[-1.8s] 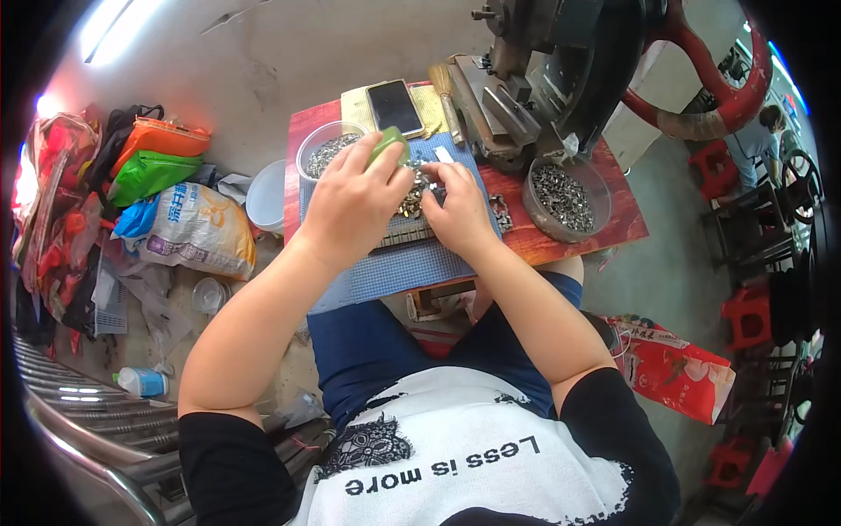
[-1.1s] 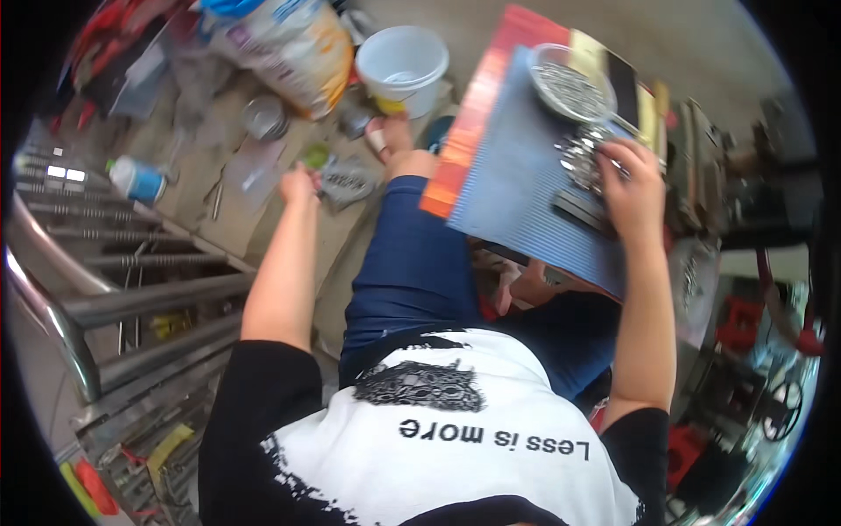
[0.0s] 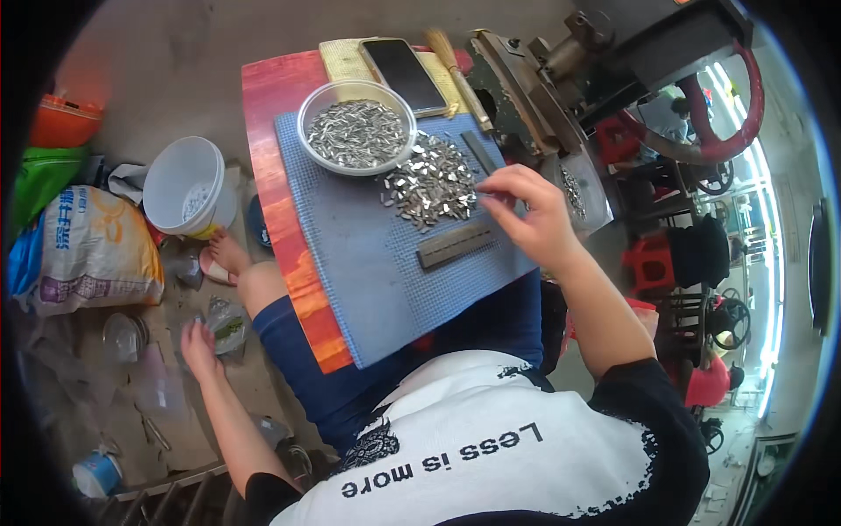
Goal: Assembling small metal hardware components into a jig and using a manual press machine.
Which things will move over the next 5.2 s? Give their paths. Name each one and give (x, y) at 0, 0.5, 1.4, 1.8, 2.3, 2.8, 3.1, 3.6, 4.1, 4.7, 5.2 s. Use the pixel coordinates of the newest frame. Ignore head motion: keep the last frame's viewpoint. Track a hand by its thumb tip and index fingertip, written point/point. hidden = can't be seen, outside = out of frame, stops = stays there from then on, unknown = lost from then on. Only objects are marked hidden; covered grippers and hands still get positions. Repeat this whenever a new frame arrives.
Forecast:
left hand: (195, 320)/(194, 317) (403, 233)/(371, 218) (426, 263)/(420, 242) (433, 215)/(437, 202) (425, 210)/(434, 197) (435, 212)/(433, 202) (438, 217)/(439, 215) (396, 225)/(393, 210) (265, 425)/(261, 424) (401, 230)/(404, 219) (411, 244)/(403, 239)
right hand: (488, 202)/(484, 187) (448, 186)/(448, 170) (458, 199)/(461, 186) (447, 196)/(446, 184) (478, 196)/(476, 186) (479, 202)/(478, 191) (481, 195)/(477, 184) (479, 214)/(472, 205) (441, 215)/(445, 203) (482, 319)/(488, 310) (475, 317)/(473, 307)

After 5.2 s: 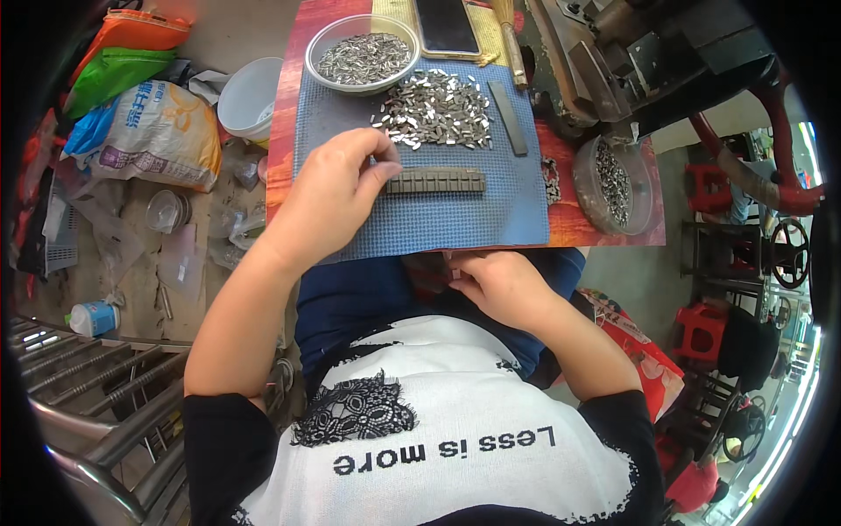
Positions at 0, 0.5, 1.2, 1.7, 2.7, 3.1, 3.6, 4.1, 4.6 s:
left hand: (389, 169)/(384, 163) (385, 187)/(381, 168) (456, 143)/(462, 134) (398, 148)/(393, 141) (407, 144)/(407, 135) (411, 148)/(411, 139) (404, 157)/(404, 151) (398, 158)/(397, 146) (413, 177)/(409, 168)
right hand: (459, 283)/(462, 271) (481, 168)/(473, 156) (498, 157)/(497, 146) (485, 190)/(482, 178) (457, 140)/(462, 127) (468, 164)/(470, 153) (469, 186)/(468, 177) (460, 142)/(463, 133) (458, 181)/(460, 169)

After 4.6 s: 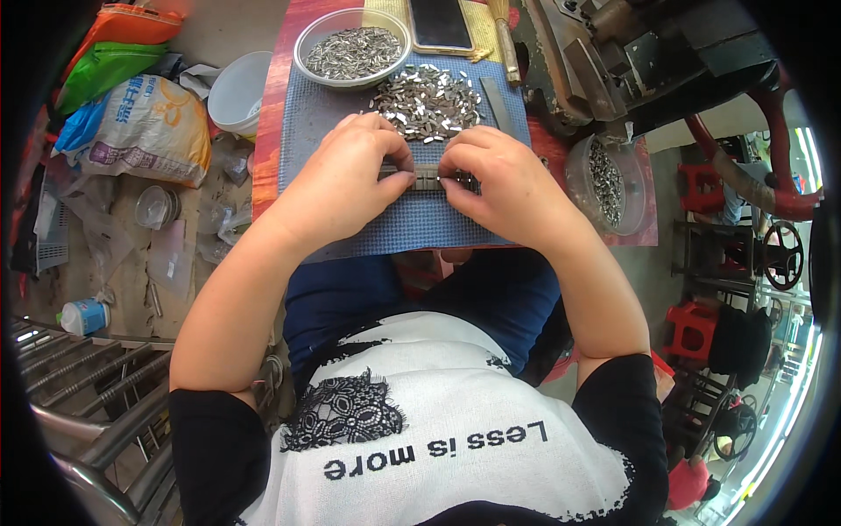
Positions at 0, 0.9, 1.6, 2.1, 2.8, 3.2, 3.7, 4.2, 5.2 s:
left hand: (405, 175)/(401, 166) (394, 139)/(397, 126) (411, 178)/(411, 169) (344, 72)/(354, 42) (355, 60)/(362, 46) (355, 56)/(360, 45) (352, 44)/(351, 34) (358, 51)/(334, 40) (388, 190)/(369, 174)
right hand: (451, 179)/(452, 168) (438, 182)/(438, 172) (477, 165)/(476, 155) (481, 161)/(477, 150) (354, 37)/(368, 45) (348, 40)/(365, 39) (343, 34)/(354, 36) (349, 36)/(359, 43) (387, 169)/(394, 156)

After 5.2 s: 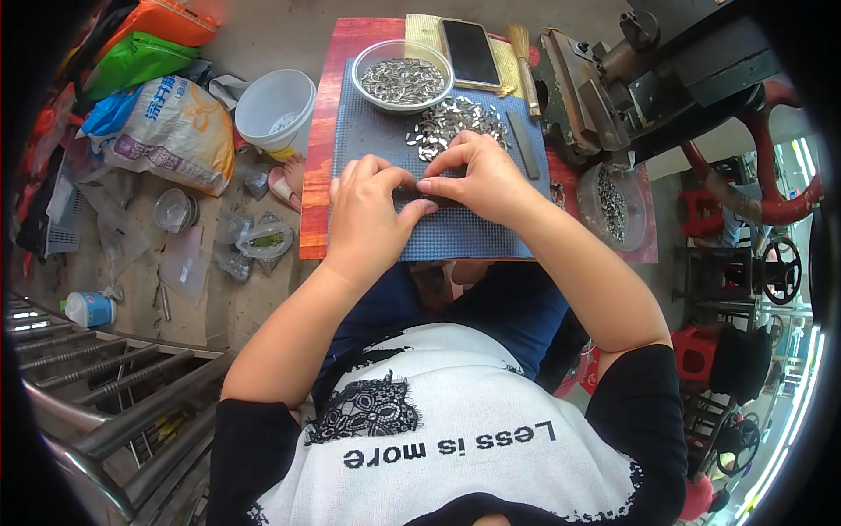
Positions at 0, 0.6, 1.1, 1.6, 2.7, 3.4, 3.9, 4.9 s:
slotted metal jig bar: (431, 199) (431, 199) (431, 199) (431, 199) (431, 199) (431, 199) (446, 201) (585, 108)
flat metal cover strip: (523, 143) (523, 143) (523, 143) (523, 143) (523, 143) (462, 188) (453, 195) (597, 101)
left hand: (426, 205)/(410, 190) (429, 203)/(411, 187) (420, 185)/(406, 185) (414, 187)/(405, 188) (387, 88)/(381, 84) (411, 185)/(408, 183) (422, 196)/(411, 187) (608, 155)/(577, 56)
right hand: (425, 188)/(431, 176) (444, 190)/(447, 180) (458, 191)/(460, 180) (464, 194)/(469, 183) (435, 82)/(443, 80) (487, 201)/(484, 179) (479, 211)/(475, 188) (610, 119)/(615, 117)

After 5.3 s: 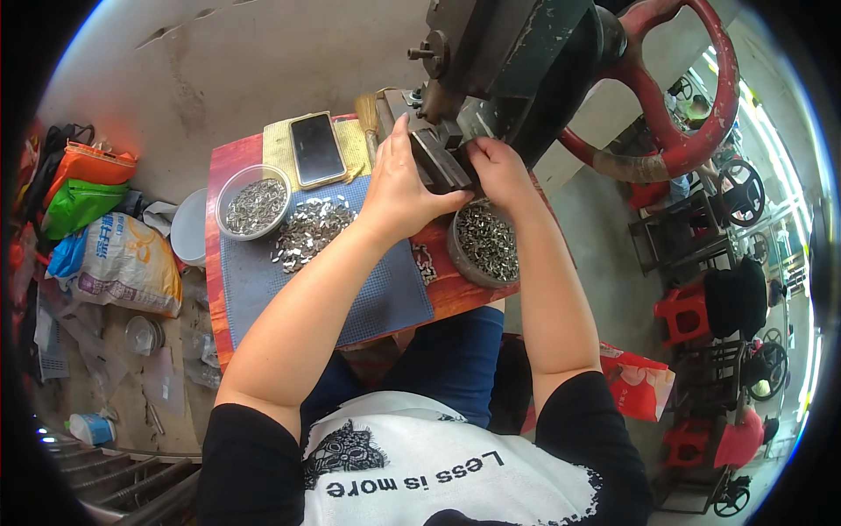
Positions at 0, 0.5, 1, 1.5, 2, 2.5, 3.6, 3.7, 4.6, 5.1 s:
slotted metal jig bar: (440, 160) (437, 159) (434, 159) (434, 143) (429, 140) (444, 164) (519, 214) (512, 214) (326, 296) (332, 295)
flat metal cover strip: (443, 155) (441, 155) (438, 154) (438, 139) (442, 149) (448, 160) (387, 238) (366, 225) stops
left hand: (460, 195)/(400, 113) (458, 198)/(394, 114) (461, 200)/(389, 105) (452, 177)/(383, 88) (457, 168)/(394, 86) (468, 208)/(396, 113) (392, 268)/(367, 200) (382, 255)/(364, 196) (296, 296)/(291, 288) (276, 277)/(269, 271)
right hand: (468, 144)/(467, 147) (460, 150)/(455, 153) (577, 135)/(600, 145) (679, 126)/(707, 126) (659, 140)/(683, 141) (653, 142)/(676, 143) (532, 200)/(504, 212) (517, 206)/(492, 214) (343, 303)/(333, 283) (296, 276)/(283, 264)

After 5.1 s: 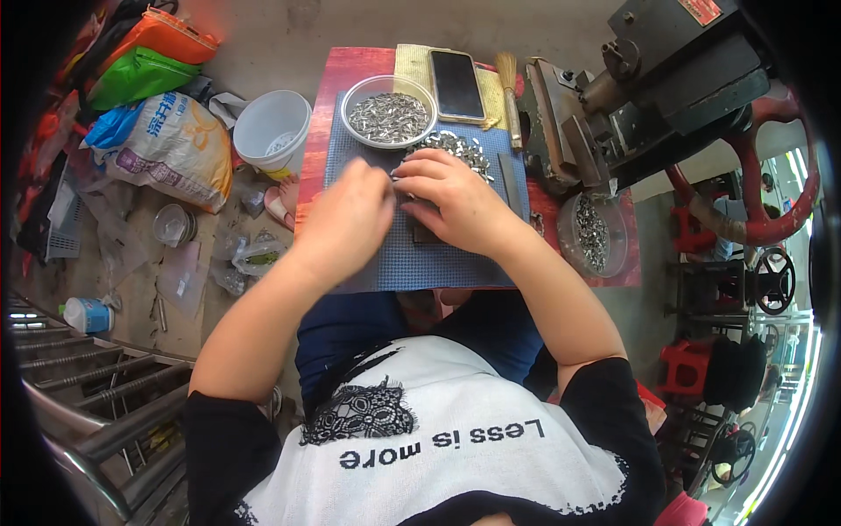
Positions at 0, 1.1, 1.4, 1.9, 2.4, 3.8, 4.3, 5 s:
left hand: (388, 195)/(380, 188) (392, 182)/(395, 175) (393, 186)/(391, 178) (398, 202)/(398, 193) (395, 205)/(397, 195) (414, 223)/(410, 206) (446, 187)/(451, 177) (415, 225)/(412, 218)
right hand: (410, 201)/(401, 185) (428, 192)/(431, 181) (472, 205)/(471, 195) (489, 238)/(488, 228) (491, 206)/(492, 201) (464, 199)/(466, 192) (472, 212)/(473, 202) (458, 234)/(460, 225)

